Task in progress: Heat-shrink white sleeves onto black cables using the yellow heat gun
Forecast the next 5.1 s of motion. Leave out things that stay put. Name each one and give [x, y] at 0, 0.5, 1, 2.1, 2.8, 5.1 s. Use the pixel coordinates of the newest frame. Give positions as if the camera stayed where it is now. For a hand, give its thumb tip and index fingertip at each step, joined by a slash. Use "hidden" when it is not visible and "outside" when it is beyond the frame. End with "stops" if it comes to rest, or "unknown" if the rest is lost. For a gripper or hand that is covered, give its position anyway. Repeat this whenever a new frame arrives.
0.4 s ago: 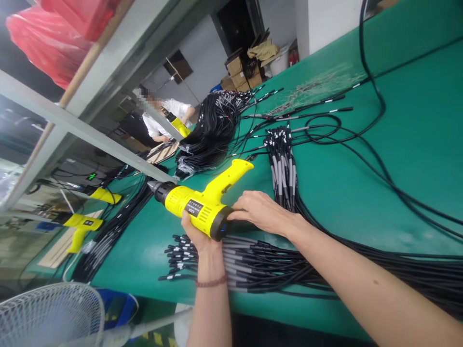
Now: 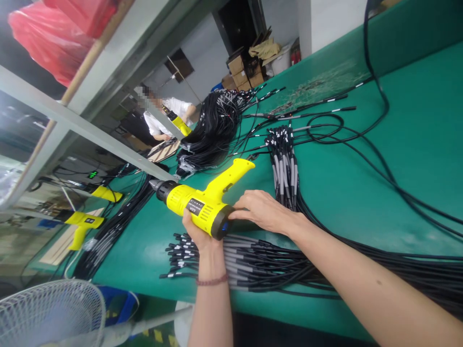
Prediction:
yellow heat gun: [200, 204] [199, 204] [199, 205] [202, 199] [206, 217] [191, 217]
left hand: [185, 207]/[195, 196] [185, 207]/[195, 196] [184, 207]/[197, 196] [231, 207]/[215, 194] [240, 235]/[214, 208] unknown

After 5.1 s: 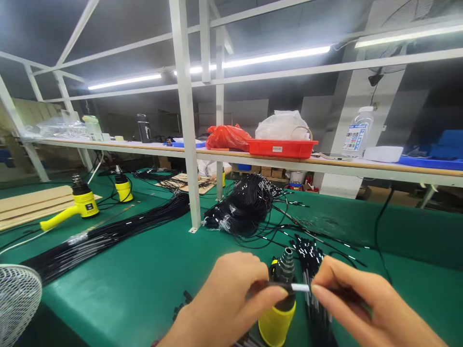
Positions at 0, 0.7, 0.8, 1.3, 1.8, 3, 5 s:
black cable with white sleeve: [300, 287] [292, 248] [291, 248] [291, 248] [291, 247] [291, 245] hidden
left hand: [283, 287]/[259, 303] [276, 237]/[272, 257] [276, 238]/[272, 256] [277, 242]/[276, 250] [276, 235]/[271, 258] [277, 237]/[275, 252] [210, 310]/[210, 314]
right hand: [310, 277]/[325, 304] [299, 245]/[312, 263] [299, 245]/[310, 263] [300, 245]/[307, 261] [301, 246]/[309, 265] [301, 246]/[309, 266] unknown

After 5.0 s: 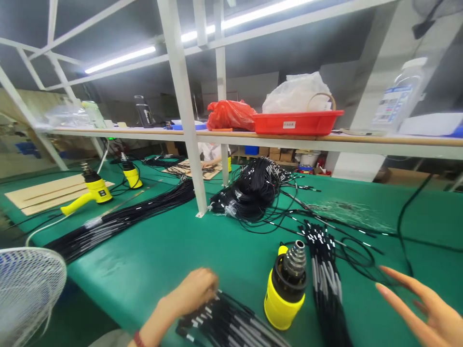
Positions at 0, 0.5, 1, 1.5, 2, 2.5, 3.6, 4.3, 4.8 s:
black cable with white sleeve: hidden [301, 306] [322, 263] [307, 243] [304, 240] [302, 241] [304, 241] [303, 241] [324, 229]
left hand: [216, 292]/[215, 296] [298, 302]/[282, 318] [298, 258]/[285, 272] [289, 231]/[281, 252] [289, 233]/[284, 244] [286, 228]/[279, 249] [286, 230]/[280, 253] [287, 228]/[281, 245] [269, 230]/[269, 230]

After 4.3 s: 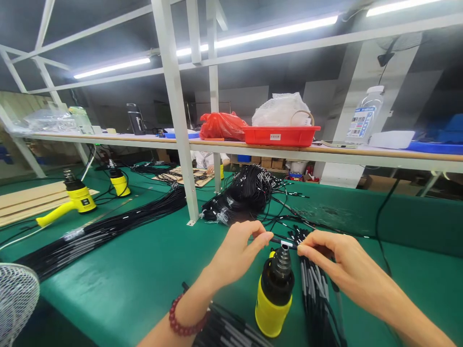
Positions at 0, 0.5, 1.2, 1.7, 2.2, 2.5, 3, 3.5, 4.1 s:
black cable with white sleeve: [287, 244] [306, 233] hidden hidden hidden hidden hidden hidden hidden
black cable with white sleeve: hidden hidden hidden [217, 306] [299, 299] [299, 265] [290, 250] [289, 246] [287, 244]
left hand: [272, 232]/[267, 248] [257, 236]/[257, 236] [203, 309]/[210, 305] [211, 297]/[205, 305] [305, 297]/[285, 302] [282, 265]/[272, 271] [272, 239]/[264, 259] [273, 239]/[268, 250] [271, 233]/[264, 252]
right hand: [297, 244]/[304, 263] [318, 243]/[318, 251] [345, 274]/[341, 266] [359, 269]/[350, 255] [318, 304]/[321, 330] [314, 264]/[334, 293] [298, 245]/[318, 263] [296, 243]/[316, 259] [298, 243]/[303, 261]

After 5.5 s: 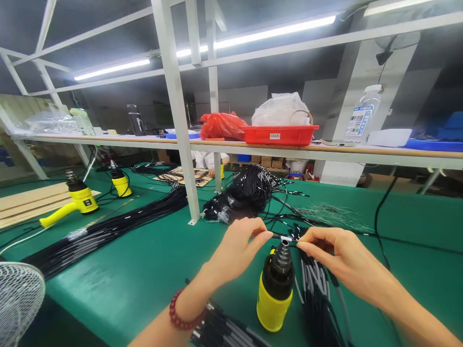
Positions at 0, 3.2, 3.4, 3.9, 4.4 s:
black cable with white sleeve: hidden [282, 304] [286, 305] [293, 326] [291, 292]
left hand: [271, 231]/[265, 245] [266, 332]/[274, 295] [277, 331]/[282, 292] [278, 335]/[275, 346] [270, 289]/[271, 295]
right hand: [297, 241]/[304, 259] [292, 307]/[310, 330] [289, 311]/[304, 334] unknown

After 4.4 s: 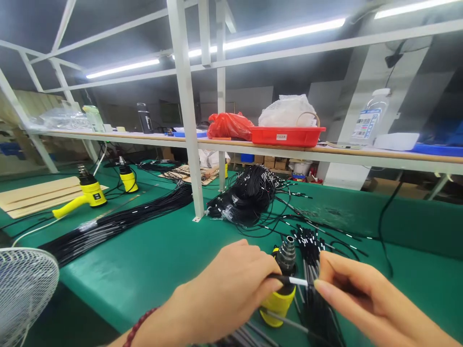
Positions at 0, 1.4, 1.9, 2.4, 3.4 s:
black cable with white sleeve: [298, 281] [293, 234] stops
left hand: [278, 278]/[279, 284] [278, 232]/[275, 235] [275, 223]/[270, 245] [279, 231]/[276, 237] [275, 232]/[278, 233]
right hand: [313, 283]/[337, 309] [299, 233]/[317, 247] [302, 233]/[314, 251] [303, 235]/[313, 249] [302, 237]/[309, 249]

